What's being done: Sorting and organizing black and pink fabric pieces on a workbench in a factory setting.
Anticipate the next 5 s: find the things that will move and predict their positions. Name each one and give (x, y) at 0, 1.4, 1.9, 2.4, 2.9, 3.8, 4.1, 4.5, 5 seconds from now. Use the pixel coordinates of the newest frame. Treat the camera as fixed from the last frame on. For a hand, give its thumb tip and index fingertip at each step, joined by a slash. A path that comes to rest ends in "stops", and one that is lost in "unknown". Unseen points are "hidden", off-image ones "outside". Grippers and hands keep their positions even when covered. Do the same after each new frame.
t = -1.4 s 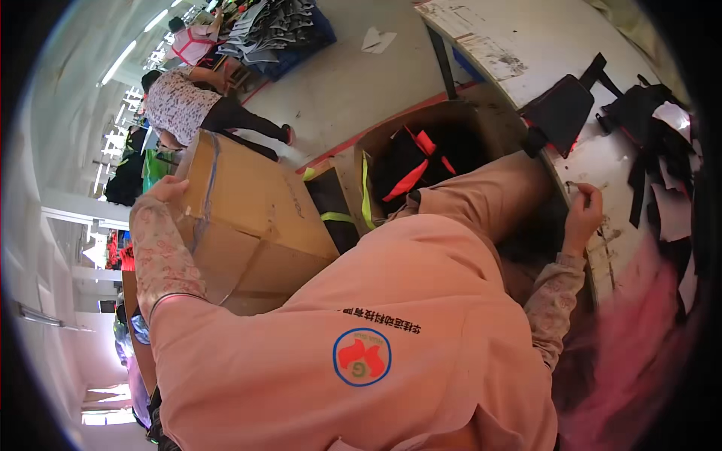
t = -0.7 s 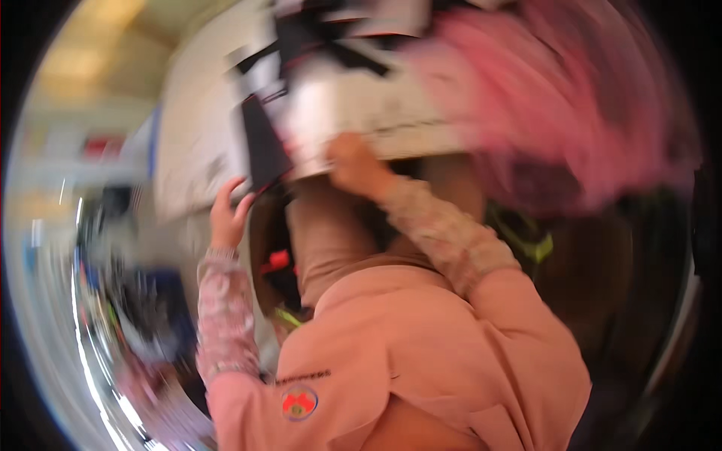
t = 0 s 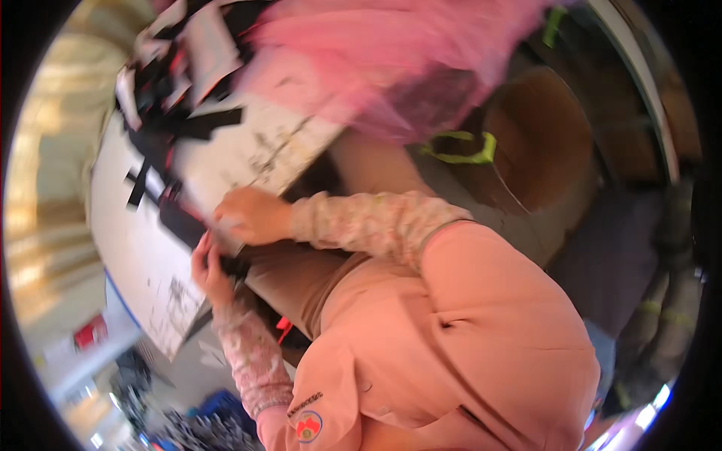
black and red padded strap with buckle: (190, 228) (204, 213) (244, 213) (220, 204) (220, 203) (222, 210) (232, 224) (206, 225) (210, 231)
left hand: (213, 248)/(211, 239) (229, 250)/(218, 248) (241, 230)/(240, 218) (219, 237)/(226, 226) (196, 238)/(212, 233) (232, 248)/(239, 238) (205, 265)/(213, 235) (195, 272)/(195, 247) (182, 269)/(191, 247)
right hand: (237, 230)/(226, 222) (233, 221)/(228, 220) (239, 199)/(241, 195) (233, 181)/(225, 190) (238, 184)/(238, 186) (226, 182)/(223, 201) (241, 179)/(230, 205) (215, 183)/(204, 215) (209, 206)/(215, 224)

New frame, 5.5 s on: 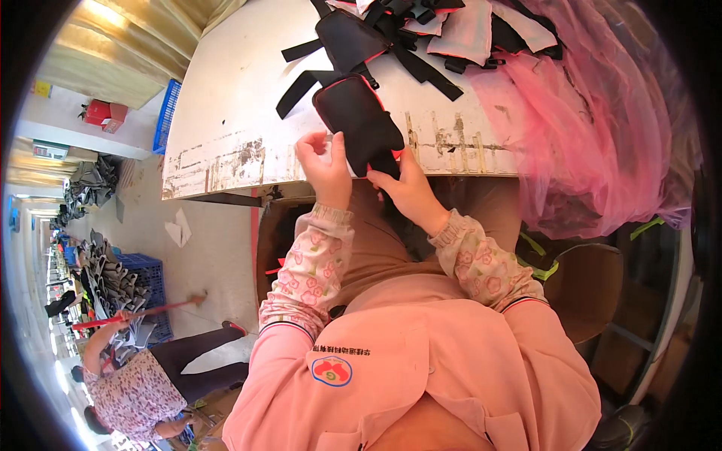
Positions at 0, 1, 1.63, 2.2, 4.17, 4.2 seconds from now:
black and red padded strap with buckle: (359, 124) (298, 128) (232, 247) (304, 280) hidden hidden
black and red padded strap with buckle: (351, 41) (351, 41) (351, 41) (351, 41) (387, 118) (388, 119)
left hand: (333, 134)/(331, 137) (277, 93)/(273, 107) (190, 232)/(193, 244) (288, 288)/(282, 292) (311, 183)/(308, 178) (297, 190)/(295, 186)
right hand: (371, 174)/(378, 147) (349, 211)/(365, 222) (314, 259)/(318, 248) (347, 186)/(343, 182) (414, 183)/(408, 167) (418, 182)/(412, 166)

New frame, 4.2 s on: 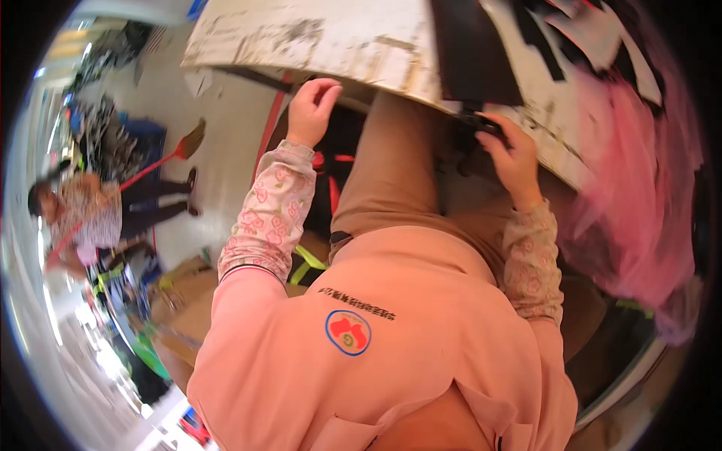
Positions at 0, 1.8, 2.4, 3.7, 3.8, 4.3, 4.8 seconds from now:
black and red padded strap with buckle: (474, 56) (459, 34) (457, 53) (459, 55) (460, 54) (476, 68) (471, 82)
low open cardboard box: (325, 163) (315, 222) (275, 214) stops
left hand: (338, 90)/(336, 85) (262, 264)/(258, 269) (424, 97)/(425, 77) (467, 97)/(461, 83) (459, 99)/(456, 80) (447, 88)/(454, 82) (449, 102)/(478, 106)
right hand: (482, 137)/(482, 118) (499, 116)/(500, 99) (459, 147)/(459, 128) (493, 86)/(492, 80) (494, 86)/(492, 80) (496, 95)/(493, 90) (513, 115)/(513, 107)

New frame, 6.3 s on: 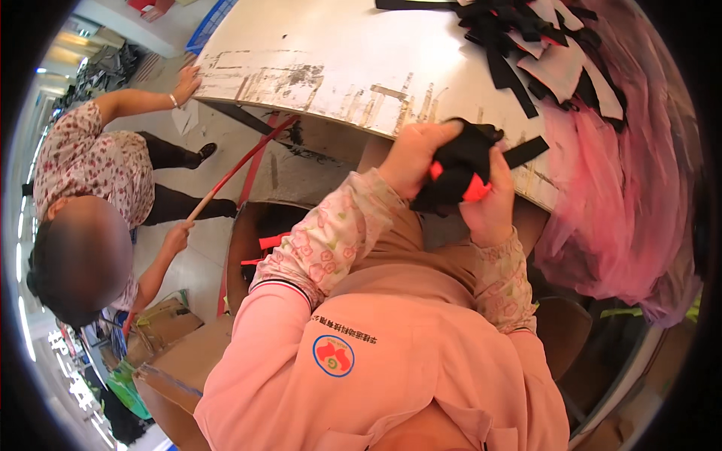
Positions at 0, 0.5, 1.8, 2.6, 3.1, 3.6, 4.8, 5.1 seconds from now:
black and red padded strap with buckle: (465, 158) (490, 159) (473, 147) (467, 153) (433, 136) (449, 155) (449, 174) (424, 152)
left hand: (453, 126)/(467, 140) (455, 159)/(463, 163) (437, 162)/(440, 167) (417, 165)/(442, 159) (408, 125)/(401, 111) (430, 157)/(436, 159) (415, 141)/(444, 147) (393, 135)/(412, 136)
right hand: (497, 150)/(476, 133) (526, 153)/(516, 145) (506, 152)/(500, 144) (516, 148)/(502, 142) (460, 153)/(461, 159) (477, 152)/(484, 155) (487, 172)/(471, 172) (441, 192)/(443, 161)

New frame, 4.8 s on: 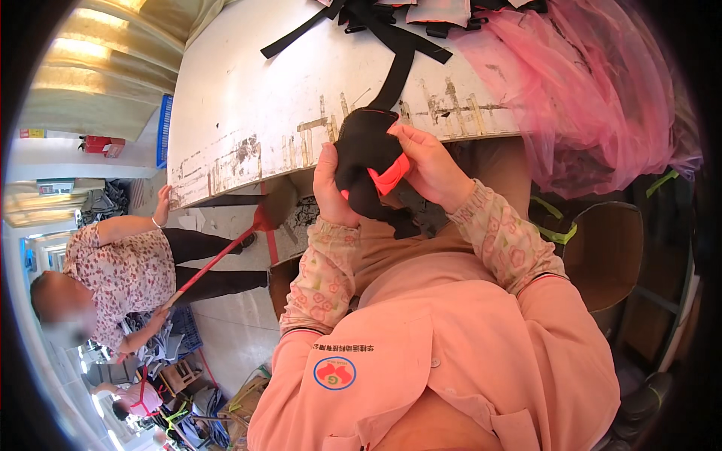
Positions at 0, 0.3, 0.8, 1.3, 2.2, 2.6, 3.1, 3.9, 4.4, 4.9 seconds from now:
black and red padded strap with buckle: (370, 152) (340, 150) (345, 145) (339, 135) (303, 108) (272, 110) (223, 134) (279, 324) (294, 277) hidden
left hand: (326, 145)/(356, 135) (309, 151)/(327, 143) (340, 136)/(346, 137) (343, 126)/(358, 127) (285, 67)/(280, 80) (238, 69)/(233, 82) (181, 104)/(180, 118) (244, 324)/(238, 327) (278, 235)/(281, 231) (289, 16)/(293, 25)
right hand: (399, 128)/(386, 138) (370, 171)/(367, 146) (365, 172)/(364, 130) (361, 151)/(360, 117) (334, 131)/(355, 144) (323, 134)/(348, 152) (375, 198)/(410, 206) (279, 263)/(273, 248) (405, 36)/(403, 36) outside

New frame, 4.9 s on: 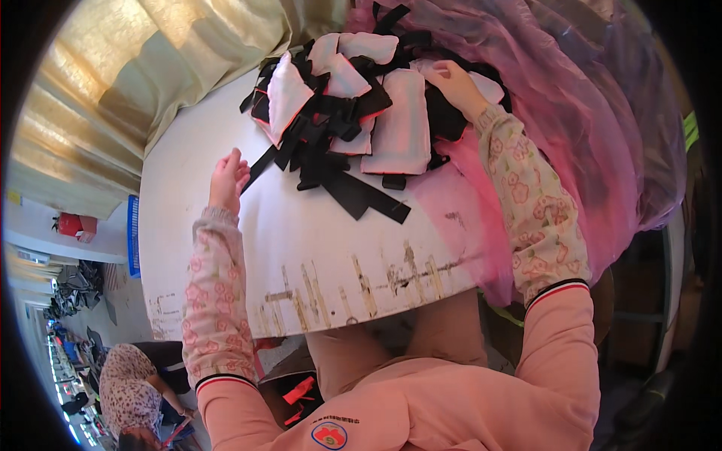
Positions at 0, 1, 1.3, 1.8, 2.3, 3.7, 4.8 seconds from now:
pile of black and white fabric pads: (344, 113) (303, 166) (298, 184) (301, 172) (294, 178) stops
white-backed fabric pad with black strap: (485, 88) (485, 88) (485, 88) (445, 75) (438, 13) (291, 119) (291, 119)
white-backed fabric pad with black strap: (369, 47) (369, 47) (369, 47) (369, 47) (369, 47) (358, 52) (358, 112)
left hand: (236, 151)/(243, 156) (226, 160)/(237, 157) (226, 191)/(219, 181) (270, 191)/(244, 174) (267, 190)/(244, 175) (265, 194)/(245, 179) (268, 204)/(248, 187)
right hand: (426, 73)/(435, 68) (323, 126)/(328, 113) (392, 99)/(389, 91) (471, 120)/(449, 84) (462, 51)/(457, 26) (367, 62)/(374, 61) (382, 113)/(394, 92)

